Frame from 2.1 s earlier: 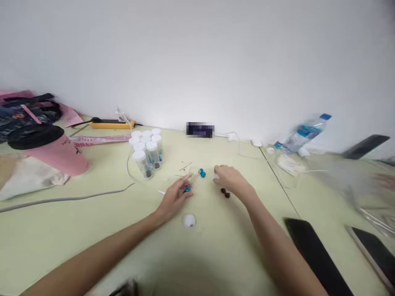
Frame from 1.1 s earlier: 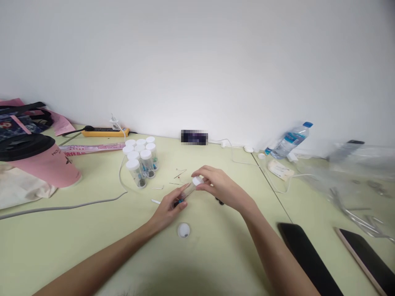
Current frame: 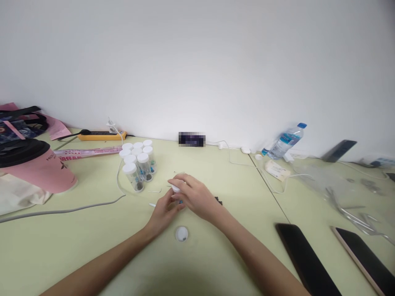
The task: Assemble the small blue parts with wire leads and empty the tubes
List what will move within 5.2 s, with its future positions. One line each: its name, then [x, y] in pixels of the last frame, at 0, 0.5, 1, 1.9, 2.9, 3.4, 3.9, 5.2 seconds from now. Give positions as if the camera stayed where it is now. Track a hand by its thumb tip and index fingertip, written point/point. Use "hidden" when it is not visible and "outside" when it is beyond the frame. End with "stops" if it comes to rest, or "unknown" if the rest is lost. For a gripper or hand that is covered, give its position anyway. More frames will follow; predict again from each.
clear tube with blue parts: [176, 198] [179, 199] [178, 199] [125, 203] [124, 175] stops
white tube cap: [175, 188] [180, 189] [180, 190] [116, 199] [117, 165] stops
white lid holding tiny parts: [181, 234] [181, 234] [181, 234] [181, 234] [181, 234] [181, 234] [184, 233] [188, 207]
left hand: [184, 203]/[185, 194] [183, 203]/[186, 195] [183, 202]/[186, 195] [134, 209]/[134, 199] [138, 194]/[121, 173] [135, 202]/[114, 184] [181, 240]/[193, 222] [169, 212]/[165, 187]
right hand: [176, 193]/[169, 184] [180, 194]/[175, 182] [180, 195]/[175, 182] [187, 186]/[184, 180] [191, 184]/[187, 176] [193, 184]/[190, 175] [196, 184]/[194, 174] [187, 214]/[186, 201]

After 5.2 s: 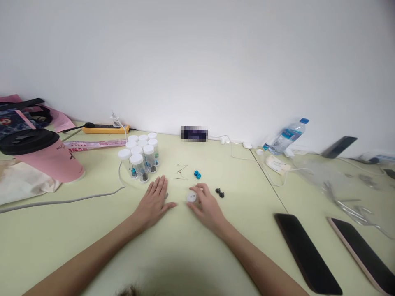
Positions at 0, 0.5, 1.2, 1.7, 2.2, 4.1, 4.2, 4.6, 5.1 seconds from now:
empty clear tube: hidden hidden hidden [211, 171] [186, 175] stops
empty clear tube: [225, 138] [225, 138] [225, 138] [225, 138] [225, 138] [225, 138] [225, 138] [245, 130] [198, 174]
left hand: [174, 201]/[170, 178] [179, 209]/[182, 186] [171, 198]/[171, 201] [170, 195]/[168, 200] [166, 190]/[166, 194] [181, 202]/[182, 188] [181, 203]/[182, 188] [181, 204]/[182, 191] [182, 207]/[181, 200]
right hand: [191, 203]/[190, 191] [204, 195]/[200, 183] [265, 157]/[269, 157] [219, 167]/[217, 160] [223, 173]/[217, 156] unknown

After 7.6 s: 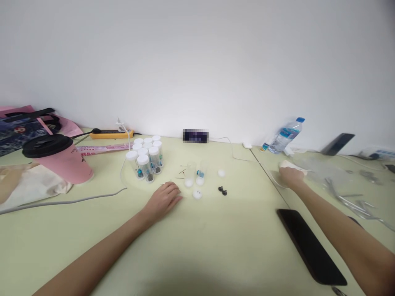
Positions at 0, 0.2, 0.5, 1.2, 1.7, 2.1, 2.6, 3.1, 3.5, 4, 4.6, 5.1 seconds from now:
left hand: [180, 197]/[182, 196] [176, 191]/[180, 186] [177, 192]/[179, 177] [180, 169]/[181, 172] [172, 176]/[174, 179] [172, 173]/[173, 178] [167, 188]/[167, 191] [171, 195]/[171, 201] [165, 184]/[161, 189] [151, 162]/[144, 149] [140, 163]/[140, 150] [147, 161]/[145, 148]

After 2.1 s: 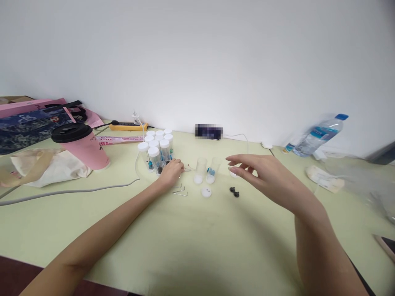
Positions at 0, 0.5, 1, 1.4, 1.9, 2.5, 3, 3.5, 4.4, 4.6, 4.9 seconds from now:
clear tube with blue parts: hidden hidden hidden hidden hidden hidden hidden hidden [180, 131] [177, 151] [184, 167]
white tube cap: hidden hidden hidden hidden hidden hidden hidden hidden [167, 121] [172, 128] [187, 143]
small metal hex key: [181, 195] [181, 195] [181, 195] [181, 197] [182, 196] [184, 195] hidden hidden [202, 160] [213, 159] [219, 155]
left hand: [182, 168]/[183, 173] [176, 182]/[175, 186] [179, 190]/[179, 196] [173, 178]/[170, 183] [161, 154]/[155, 141] [150, 155]/[151, 142] [157, 154]/[157, 141] [165, 147]/[168, 142] [176, 126]/[170, 120] [172, 127]/[178, 126] [186, 139]/[194, 146]
right hand: [235, 167]/[227, 162] [234, 183]/[232, 188] [228, 196]/[234, 204] [193, 200]/[190, 200] [201, 202]/[193, 204] [204, 204]/[195, 206] [206, 207]/[193, 204] [201, 207]/[192, 206] [213, 172]/[207, 176] [222, 159]/[215, 165] [229, 161]/[214, 155]

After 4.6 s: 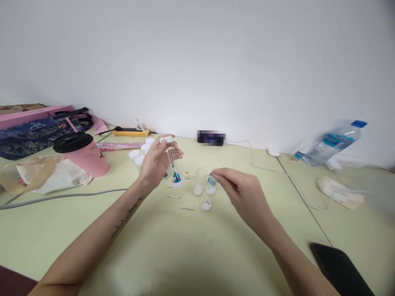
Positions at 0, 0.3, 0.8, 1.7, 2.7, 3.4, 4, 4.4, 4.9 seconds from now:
clear tube with blue parts: [172, 164] [178, 181] [185, 213] [188, 229] [192, 259] [182, 251] [167, 155] [177, 152] [177, 152]
white tube cap: [167, 141] [183, 156] [201, 185] [209, 208] [203, 259] [190, 244] [168, 145] hidden hidden
small metal hex key: [209, 175] [216, 170] hidden hidden hidden hidden hidden hidden hidden
left hand: [167, 139]/[174, 137] [181, 152]/[190, 159] [201, 178]/[206, 197] [201, 195]/[216, 216] [184, 247]/[208, 231] [176, 235]/[197, 219] [147, 156]/[146, 149] [143, 162]/[144, 157] [149, 159]/[146, 151]
right hand: [219, 175]/[212, 181] [227, 176]/[212, 169] [215, 190]/[209, 194] [210, 211]/[200, 206] [209, 276]/[200, 262] [190, 255]/[188, 251] [171, 149]/[164, 144] [154, 162]/[161, 151] [170, 153]/[173, 148]

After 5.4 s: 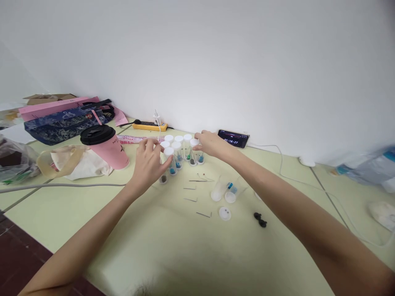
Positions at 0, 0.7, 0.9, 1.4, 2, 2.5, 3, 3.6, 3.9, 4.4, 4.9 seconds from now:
clear tube with blue parts: hidden [177, 170] [182, 190] [173, 227] [186, 207] [196, 221] [199, 226] [201, 230] [201, 230] [200, 220] [174, 165]
white tube cap: hidden [168, 146] [178, 160] hidden hidden [230, 217] [231, 216] [214, 226] [213, 226] [203, 207] [175, 149]
small metal hex key: [204, 215] [204, 215] [204, 215] [204, 215] [208, 208] [205, 213] hidden hidden hidden hidden hidden
left hand: [171, 156]/[166, 153] [167, 148]/[171, 145] [176, 165]/[181, 157] [193, 226]/[186, 220] [192, 201]/[195, 197] [205, 224]/[208, 219] [201, 234]/[210, 227] [210, 236]/[213, 234] [209, 236]/[215, 233] [206, 223]/[209, 208] [179, 161]/[175, 146]
right hand: [193, 148]/[196, 142] [176, 139]/[174, 138] [168, 165]/[173, 160] [212, 200]/[205, 204] [213, 212]/[211, 218] [215, 210]/[211, 216] [225, 217]/[212, 199] [221, 231]/[205, 222] [220, 231]/[203, 227] [222, 230]/[213, 201] [272, 207]/[260, 190]

